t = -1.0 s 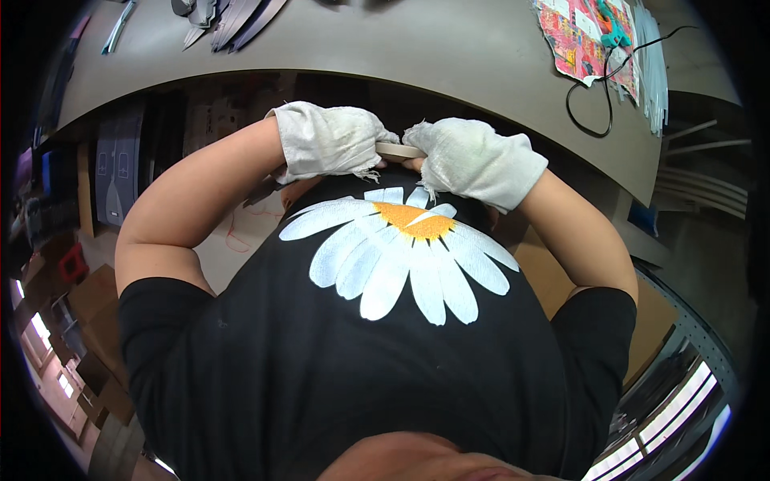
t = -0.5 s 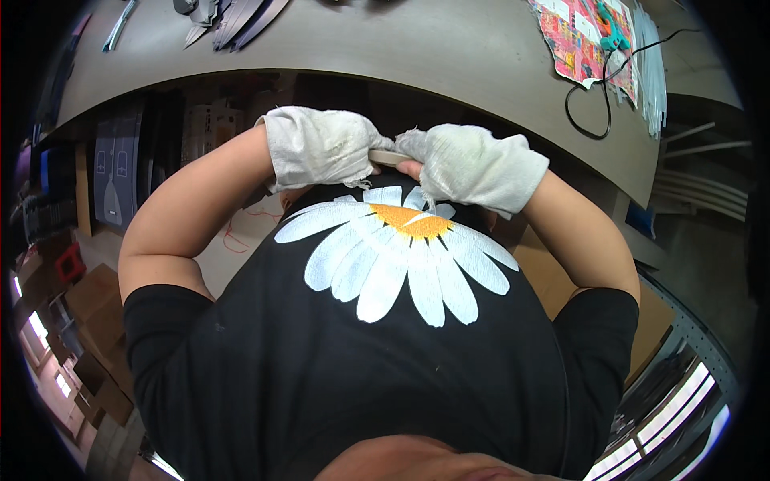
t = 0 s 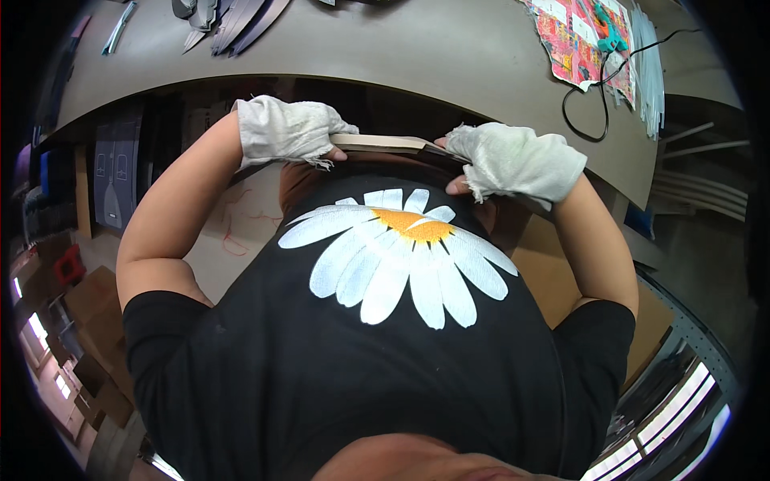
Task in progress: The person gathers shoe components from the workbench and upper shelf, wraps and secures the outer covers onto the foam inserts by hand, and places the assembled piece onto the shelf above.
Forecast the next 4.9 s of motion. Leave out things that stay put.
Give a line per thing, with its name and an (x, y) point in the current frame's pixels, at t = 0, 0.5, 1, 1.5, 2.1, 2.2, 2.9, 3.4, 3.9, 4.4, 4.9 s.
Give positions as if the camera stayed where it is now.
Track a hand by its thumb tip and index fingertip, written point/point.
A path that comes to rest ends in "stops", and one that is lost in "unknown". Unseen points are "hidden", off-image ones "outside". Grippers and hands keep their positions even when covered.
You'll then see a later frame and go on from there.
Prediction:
stack of curved blue pieces with yellow edge: (395, 144) (406, 166) (431, 113) (456, 120) (484, 90) (472, 70) outside hidden hidden hidden hidden
left hand: (339, 163)/(344, 142) (378, 194)/(405, 150) (415, 125)/(408, 114) (424, 130)/(434, 103) (400, 130)/(401, 57) (406, 131)/(399, 21) outside unknown
right hand: (447, 189)/(447, 145) (427, 174)/(426, 153) (512, 136)/(469, 92) (479, 89)/(472, 80) (545, 61)/(532, 55) (557, 40)/(544, 32) (471, 8)/outside (457, 29)/(467, 7) (452, 42)/(456, 31) (445, 51)/(448, 40) (441, 60)/(443, 55)

